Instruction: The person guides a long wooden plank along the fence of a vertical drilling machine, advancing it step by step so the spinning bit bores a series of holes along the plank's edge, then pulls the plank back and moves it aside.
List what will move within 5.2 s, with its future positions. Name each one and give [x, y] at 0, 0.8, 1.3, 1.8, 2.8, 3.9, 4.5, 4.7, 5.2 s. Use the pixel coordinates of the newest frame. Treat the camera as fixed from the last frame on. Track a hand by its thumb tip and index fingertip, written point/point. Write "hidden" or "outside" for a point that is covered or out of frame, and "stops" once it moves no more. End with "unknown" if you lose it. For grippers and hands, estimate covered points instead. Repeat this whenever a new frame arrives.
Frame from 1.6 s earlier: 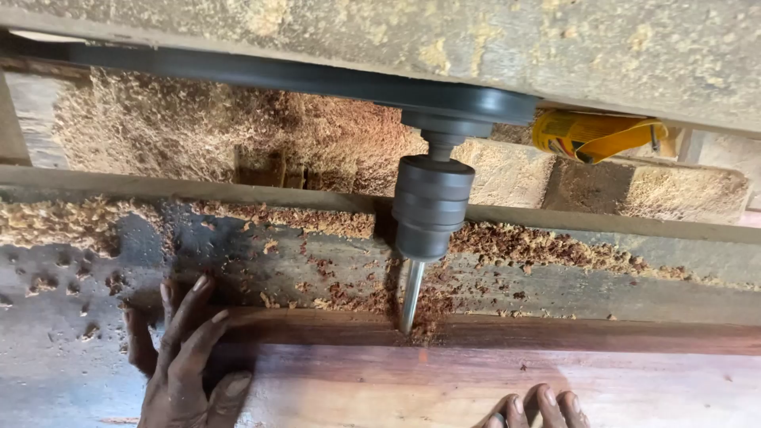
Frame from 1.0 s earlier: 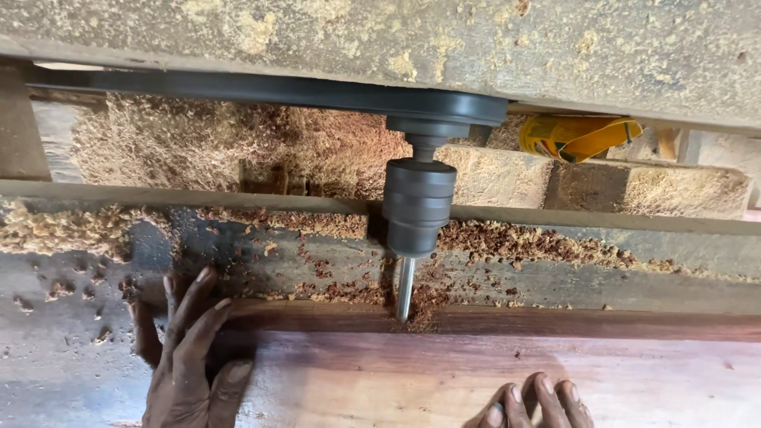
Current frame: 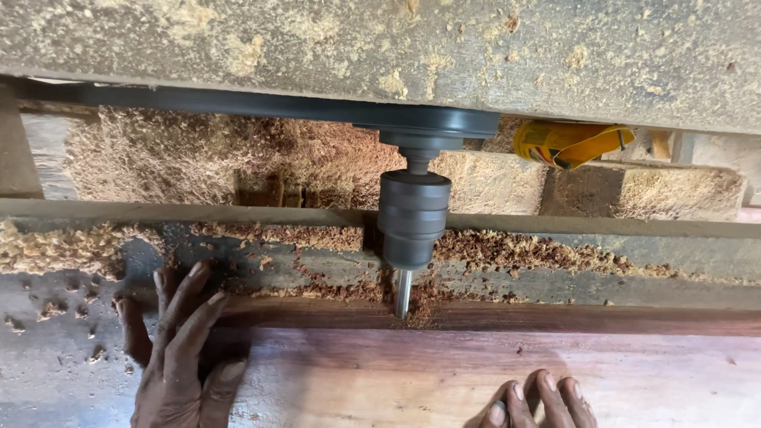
long reddish wooden plank: [476, 363] [478, 356] [482, 354] [486, 349] [517, 353] [546, 408] [503, 404] [506, 406] [497, 404]
left hand: [238, 355]/[220, 295] [236, 339]/[225, 279] [237, 335]/[227, 275] [242, 326]/[229, 268] [237, 303]/[233, 243] [265, 347]/[233, 295] [255, 384]/[226, 345] [257, 388]/[227, 348] [261, 394]/[230, 358]
right hand: [507, 400]/[518, 384] [513, 395]/[510, 396] [510, 403]/[512, 394] [513, 401]/[519, 389] [516, 368]/[518, 363] [477, 380]/[534, 333] [419, 367]/[452, 318] [416, 365]/[448, 317] [413, 367]/[449, 326]

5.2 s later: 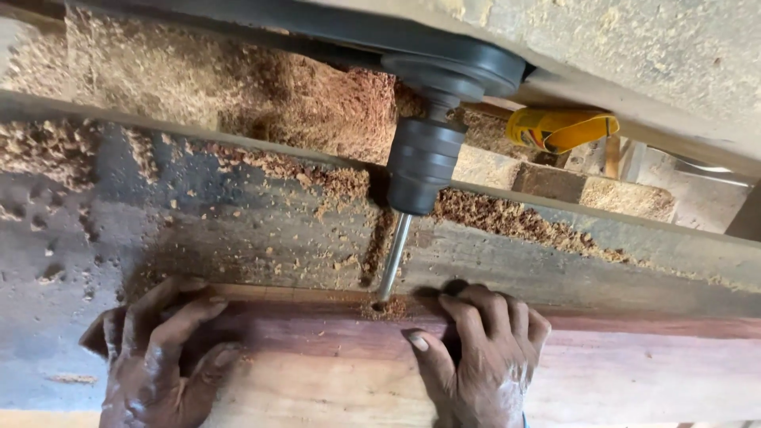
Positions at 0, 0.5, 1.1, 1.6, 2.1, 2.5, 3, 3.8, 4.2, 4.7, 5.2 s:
long reddish wooden plank: [487, 369] [474, 377] [471, 372] [462, 359] [481, 361] [467, 362] [463, 360] [464, 357] [465, 353] [476, 346] [494, 361]
left hand: [239, 347]/[212, 303] [248, 365]/[222, 325] [245, 358]/[224, 317] [235, 335]/[223, 309] [238, 335]/[215, 297] [237, 332]/[214, 293] [236, 331]/[212, 292] [231, 323]/[209, 280] [233, 306]/[213, 267] [237, 294]/[217, 252] [235, 288]/[225, 248]
right hand: [408, 330]/[443, 297] [327, 375]/[344, 337] [399, 359]/[448, 307] [400, 349]/[448, 301] [405, 338]/[449, 296] [404, 336]/[449, 296] [405, 332]/[448, 291] [409, 325]/[454, 287] [414, 318]/[460, 281] [422, 308]/[468, 277] [511, 372]/[541, 356]

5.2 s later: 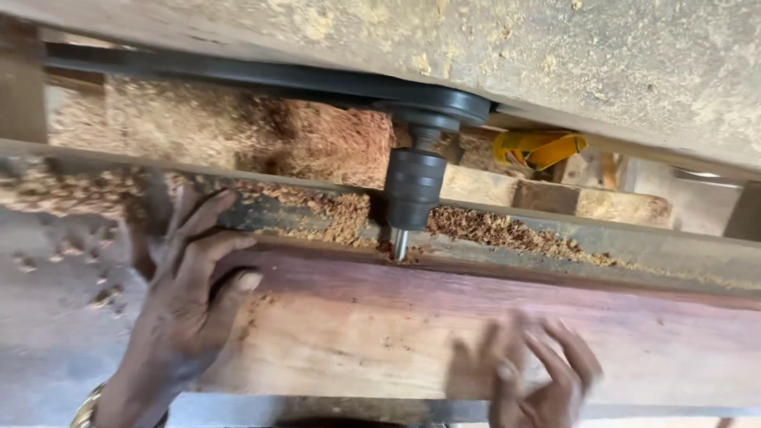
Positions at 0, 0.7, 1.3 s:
long reddish wooden plank: [482, 335] [475, 327] [519, 369]
left hand: [257, 277]/[248, 245] [270, 254]/[257, 215] [244, 290]/[238, 237]
right hand: [503, 354]/[531, 339] [528, 370]/[539, 347] [538, 373]/[559, 353]

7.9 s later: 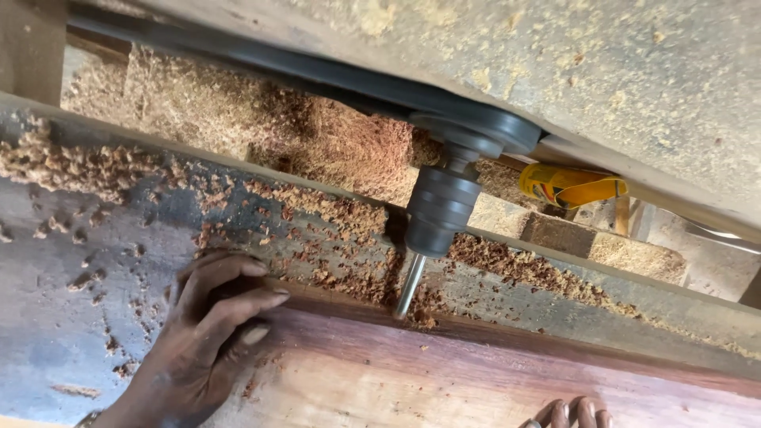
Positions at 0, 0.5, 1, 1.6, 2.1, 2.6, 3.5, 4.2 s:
long reddish wooden plank: [487, 386] [509, 389] [504, 378] [501, 372] [505, 371] [507, 370] [510, 365] [542, 374]
left hand: [270, 334]/[277, 299] [254, 355]/[251, 323] [228, 371]/[233, 344] [220, 352]/[229, 336] [225, 347]/[229, 331] [225, 344]/[234, 326] [223, 343]/[231, 319] [246, 311]/[251, 307]

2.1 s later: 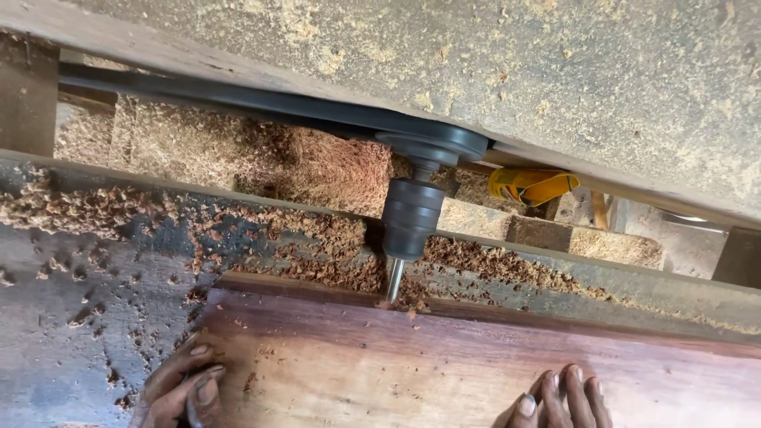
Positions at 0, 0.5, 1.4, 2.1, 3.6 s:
long reddish wooden plank: [482, 371] [484, 370] [484, 364] [505, 365] [594, 417]
left hand: [210, 383]/[214, 367] [211, 380]/[220, 361] [207, 377]/[215, 353] [221, 336]/[226, 333] outside/[160, 427]
right hand: [529, 398]/[534, 386] [533, 392]/[537, 386] [538, 393]/[540, 382] [556, 382]/[564, 363] [530, 376]/[553, 360]

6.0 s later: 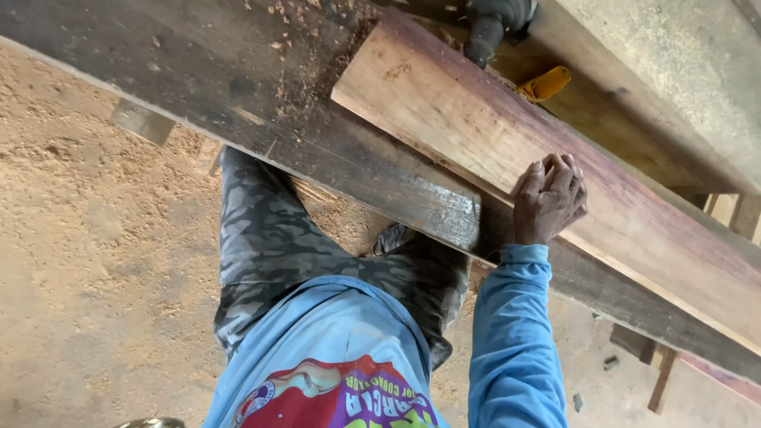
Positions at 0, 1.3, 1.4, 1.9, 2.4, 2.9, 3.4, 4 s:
long reddish wooden plank: [559, 190] [611, 234] [611, 231] [608, 240] [607, 252] [612, 229] [571, 197] [547, 198]
right hand: [537, 165]/[551, 157] [537, 122]/[550, 128] [536, 122]/[550, 127] [531, 129]/[544, 135] [522, 157]/[530, 164] [475, 238]/[531, 181] [486, 226]/[513, 190] [477, 242]/[495, 208]

